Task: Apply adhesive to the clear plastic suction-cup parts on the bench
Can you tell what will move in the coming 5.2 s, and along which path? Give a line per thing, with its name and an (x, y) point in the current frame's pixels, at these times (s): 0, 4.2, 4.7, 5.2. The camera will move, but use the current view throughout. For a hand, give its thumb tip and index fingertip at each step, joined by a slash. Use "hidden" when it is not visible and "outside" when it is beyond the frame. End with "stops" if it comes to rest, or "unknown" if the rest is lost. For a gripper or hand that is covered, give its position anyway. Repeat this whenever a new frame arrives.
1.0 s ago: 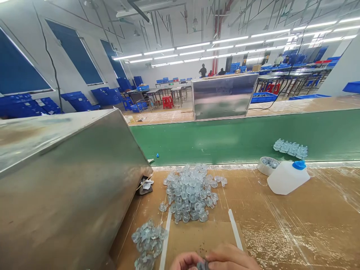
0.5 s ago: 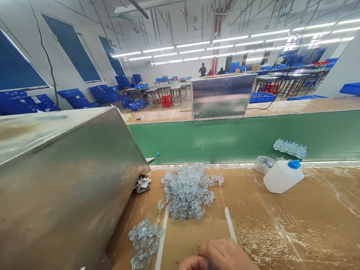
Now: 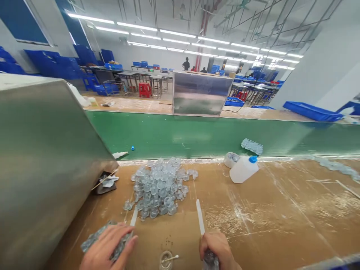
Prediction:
small stack of clear suction cups: (210, 260) (223, 199) stops
small stack of clear suction cups: hidden (164, 249) (171, 259) (233, 233)
right hand: (196, 261)/(200, 263) (173, 234)/(169, 234) outside/(165, 242) (222, 232)/(222, 230)

